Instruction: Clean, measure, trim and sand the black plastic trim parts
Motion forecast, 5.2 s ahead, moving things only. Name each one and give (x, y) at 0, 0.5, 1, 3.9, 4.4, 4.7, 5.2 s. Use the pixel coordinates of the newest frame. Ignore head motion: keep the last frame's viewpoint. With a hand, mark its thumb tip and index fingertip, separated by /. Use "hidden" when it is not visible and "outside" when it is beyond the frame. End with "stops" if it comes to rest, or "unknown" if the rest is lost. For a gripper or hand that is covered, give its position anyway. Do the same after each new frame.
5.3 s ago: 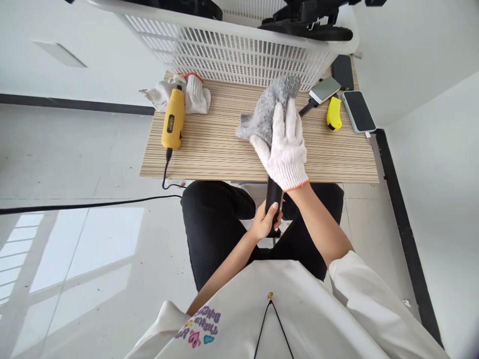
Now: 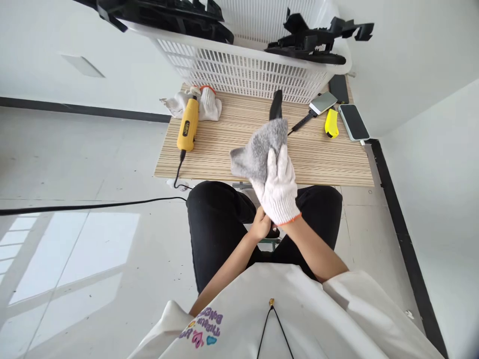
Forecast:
gray cleaning cloth: (260, 148) (257, 116) (286, 123) stops
long black plastic trim part: (275, 110) (264, 182) (246, 205) (217, 184) (262, 181) (263, 176) (265, 175)
black caliper: (302, 122) (302, 122) (302, 122) (313, 147) (284, 154) (275, 163) (277, 167)
left hand: (278, 207)/(274, 211) (269, 204)/(276, 204) (249, 226)/(255, 228) (224, 194)/(226, 194) (261, 191)/(275, 217) (261, 189)/(278, 195) (263, 190)/(279, 200)
right hand: (255, 177)/(270, 150) (266, 114)/(266, 112) (275, 80)/(267, 85) (292, 179)/(296, 171) (290, 177)/(276, 170) (281, 186)/(280, 173) (280, 190)/(285, 184)

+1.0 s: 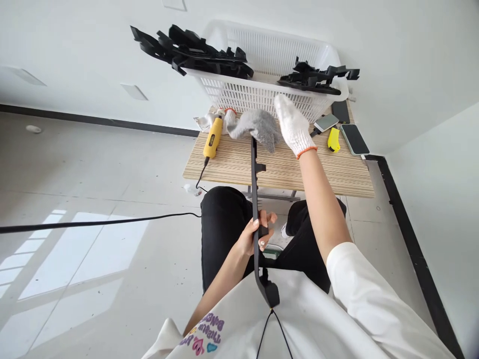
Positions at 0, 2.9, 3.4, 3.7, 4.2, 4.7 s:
long black plastic trim part: (255, 204) (234, 182) (270, 185) (271, 182) stops
black caliper: (313, 133) (314, 157) (290, 162) (282, 170) stops
left hand: (257, 221)/(262, 226) (240, 190)/(240, 193) (269, 194)/(280, 219) (269, 192)/(283, 200) (270, 193)/(284, 204) (270, 192)/(283, 204)
right hand: (285, 105)/(278, 108) (296, 184)/(300, 177) (294, 182)/(283, 176) (286, 189)/(286, 180) (285, 193)/(290, 190) (281, 195)/(286, 183)

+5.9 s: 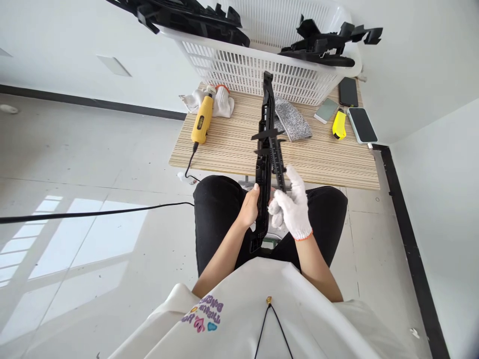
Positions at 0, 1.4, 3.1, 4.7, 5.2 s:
long black plastic trim part: (264, 162) (268, 120) (309, 140) (320, 29) (307, 38)
black caliper: (276, 158) (281, 170) (306, 137) stops
left hand: (258, 183)/(274, 193) (247, 126)/(284, 135) (254, 170)/(266, 183) unknown
right hand: (277, 189)/(289, 167) (286, 196)/(284, 181) (345, 104)/(359, 93) (329, 30)/(351, 25) (292, 29)/(314, 36)

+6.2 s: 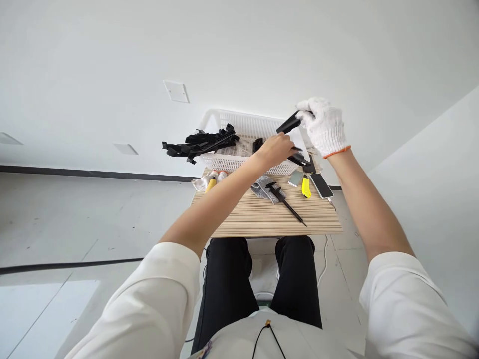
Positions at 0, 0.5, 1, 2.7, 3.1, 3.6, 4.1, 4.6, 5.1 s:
long black plastic trim part: (288, 126) (275, 148) (285, 151) hidden hidden hidden hidden hidden hidden
long black plastic trim part: hidden hidden hidden (195, 144) (207, 139) (242, 140) (294, 142) (254, 217) (255, 215)
left hand: (298, 151)/(292, 152) (257, 145)/(256, 155) (271, 144)/(265, 155) unknown
right hand: (303, 112)/(293, 108) (276, 158)/(274, 158) (292, 145)/(290, 149) (198, 151)/(192, 144) (219, 135)/(216, 127) unknown

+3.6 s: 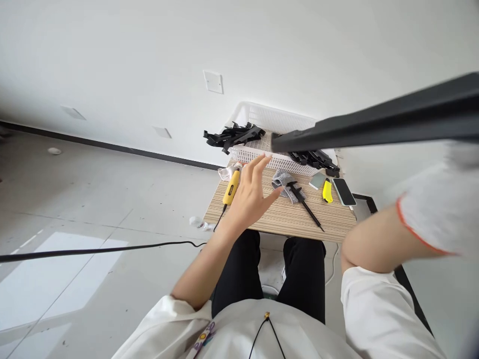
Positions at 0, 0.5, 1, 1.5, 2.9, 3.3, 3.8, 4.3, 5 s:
black caliper: (303, 202) (303, 202) (303, 202) (300, 198) (305, 177) (305, 173) (309, 164) (310, 165) (312, 166)
long black plastic trim part: (279, 138) (338, 147) (275, 214) (277, 213) (275, 203) stops
left hand: (280, 189)/(273, 158) (297, 233)/(301, 238) (279, 226)/(281, 233) (281, 217)/(283, 217) (276, 207)/(278, 213) (277, 208)/(279, 215) stops

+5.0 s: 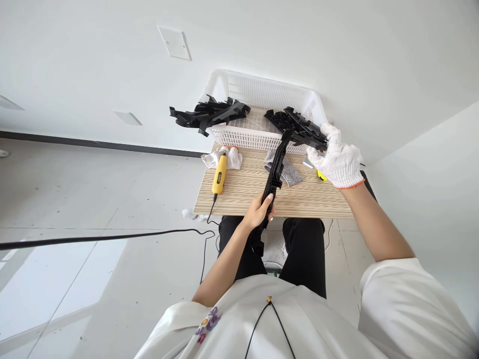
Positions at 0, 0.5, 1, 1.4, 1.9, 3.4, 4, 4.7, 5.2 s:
black caliper: (308, 141) (302, 142) (302, 142) (302, 143) (296, 167) (287, 175) (289, 198) (283, 200) (282, 199)
long black plastic trim part: (270, 189) (270, 190) (270, 190) (270, 190) (269, 190) (268, 190) (267, 197) stops
left hand: (273, 193)/(273, 201) (273, 193)/(274, 200) (272, 193)/(274, 200) (272, 194)/(274, 200) (272, 192)/(273, 200) (272, 191)/(273, 199) (269, 188)/(276, 188) (268, 183)/(276, 188) (268, 177)/(279, 186)
right hand: (310, 149)/(323, 127) (308, 149)/(310, 134) (307, 147)/(314, 144) (302, 148)/(316, 139) (298, 169)/(304, 152) (292, 178)/(297, 168) (292, 199)/(293, 183) (292, 202)/(287, 186) (290, 200)/(288, 186)

